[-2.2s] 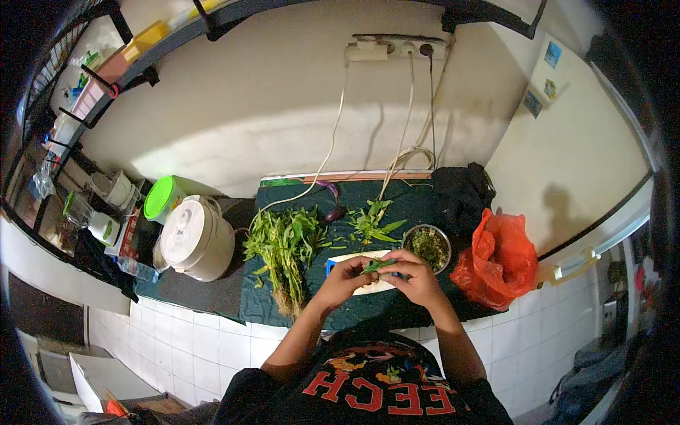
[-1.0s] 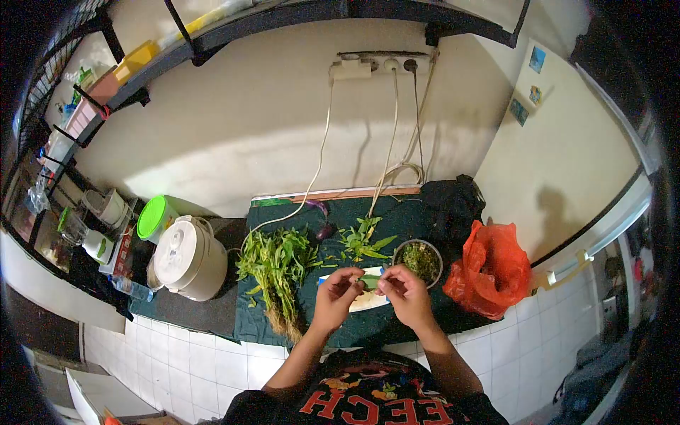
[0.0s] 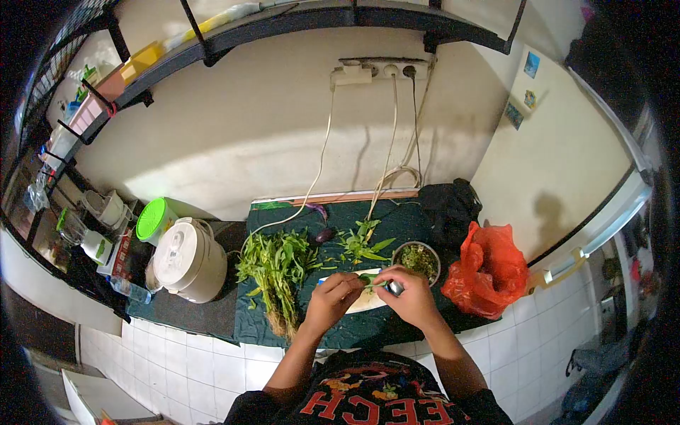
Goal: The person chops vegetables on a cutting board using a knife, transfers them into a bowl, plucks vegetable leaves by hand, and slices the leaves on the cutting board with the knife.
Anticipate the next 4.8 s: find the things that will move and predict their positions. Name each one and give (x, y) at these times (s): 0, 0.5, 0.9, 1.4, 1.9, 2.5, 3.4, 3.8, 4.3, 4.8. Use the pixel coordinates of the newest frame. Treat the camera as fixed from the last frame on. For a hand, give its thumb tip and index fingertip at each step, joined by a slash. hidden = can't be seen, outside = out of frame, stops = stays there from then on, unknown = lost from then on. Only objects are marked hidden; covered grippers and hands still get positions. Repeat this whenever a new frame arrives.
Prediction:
small bundle of green leaves: (369, 280) (366, 279) (367, 279) (364, 279) (367, 280) (365, 283) (365, 277) (365, 278) (353, 296) (353, 300)
left hand: (361, 290)/(361, 283) (360, 287)/(357, 278) (361, 283)/(359, 275) (358, 287)/(354, 278) (355, 277)/(354, 273) (359, 287)/(358, 280) (364, 289)/(358, 279) (367, 291)/(362, 282) (349, 297)/(348, 294) (349, 303)/(348, 301)
right hand: (378, 289)/(379, 281) (376, 286)/(378, 278) (375, 285)/(381, 276) (373, 287)/(377, 279) (374, 280)/(375, 272) (371, 283)/(371, 278) (367, 284)/(373, 281) (364, 282)/(378, 287) (400, 318)/(412, 316) (401, 316)/(410, 308)

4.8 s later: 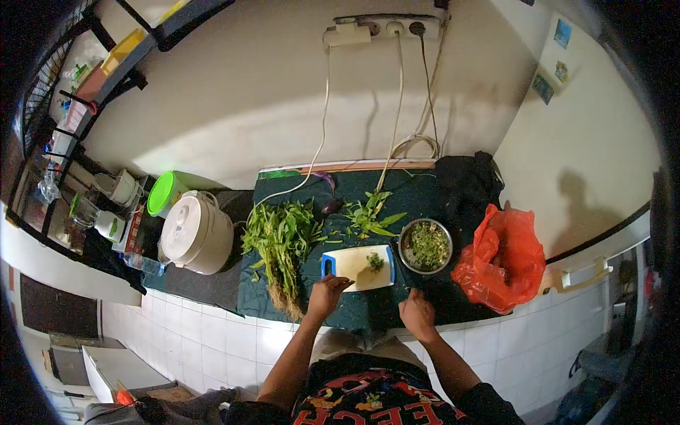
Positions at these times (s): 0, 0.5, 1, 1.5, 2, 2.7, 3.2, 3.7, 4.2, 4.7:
small bundle of green leaves: (352, 282) (348, 270) (361, 265) stops
kitchen knife with dark handle: (405, 278) (373, 289) (372, 280) (372, 279) (370, 276) (368, 277) (369, 267) (367, 265) (364, 266) (363, 272)
left hand: (346, 284)/(346, 282) (347, 273)/(346, 272) (358, 268)/(359, 264) (360, 270)/(362, 265) (360, 269)/(361, 266) stops
right hand: (402, 302)/(414, 294) (375, 307)/(383, 307) (374, 306)/(383, 309) (371, 304)/(382, 305) (369, 294)/(377, 296) (367, 298)/(377, 298) (367, 290)/(376, 291) (365, 286)/(374, 288) (363, 285)/(371, 286) (362, 290)/(372, 293)

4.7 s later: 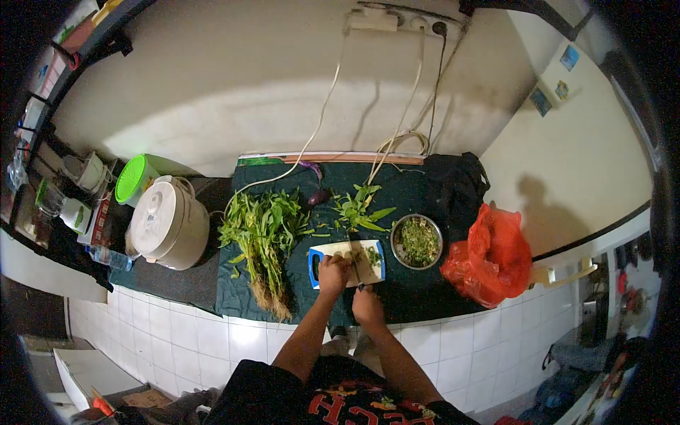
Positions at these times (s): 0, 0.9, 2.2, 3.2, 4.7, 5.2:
kitchen knife with dark handle: (356, 268) (356, 269) (350, 257) (347, 264) (345, 258) (343, 263)

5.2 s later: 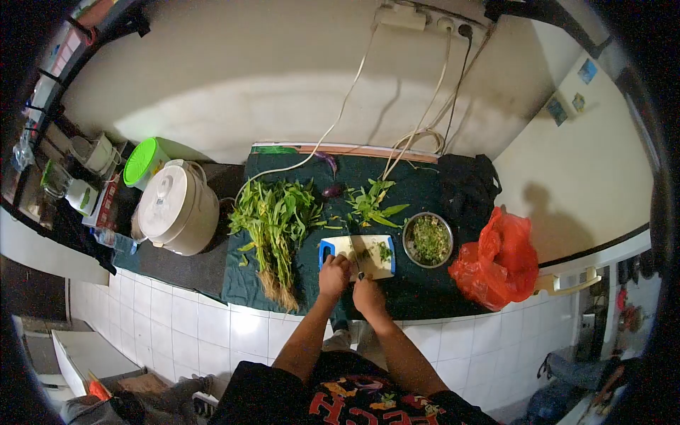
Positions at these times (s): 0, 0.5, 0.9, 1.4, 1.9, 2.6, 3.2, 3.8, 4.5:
kitchen knife with dark handle: (355, 257) (354, 262) (353, 261) (351, 260) (356, 271) (368, 264) (364, 271) (364, 263) (360, 265)
right hand: (355, 280)/(365, 281) (353, 282)/(362, 283) (353, 279)/(361, 281) (350, 279)/(359, 280) (356, 289)/(364, 288) (366, 287)/(373, 289) (364, 291)/(369, 294) (365, 285)/(371, 289) (361, 285)/(369, 289)

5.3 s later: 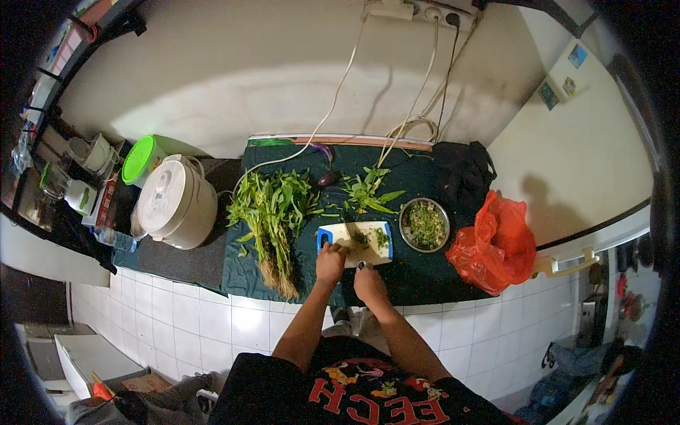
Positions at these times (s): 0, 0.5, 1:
left hand: (342, 255)/(349, 250) (341, 255)/(346, 253) (341, 252)/(334, 242)

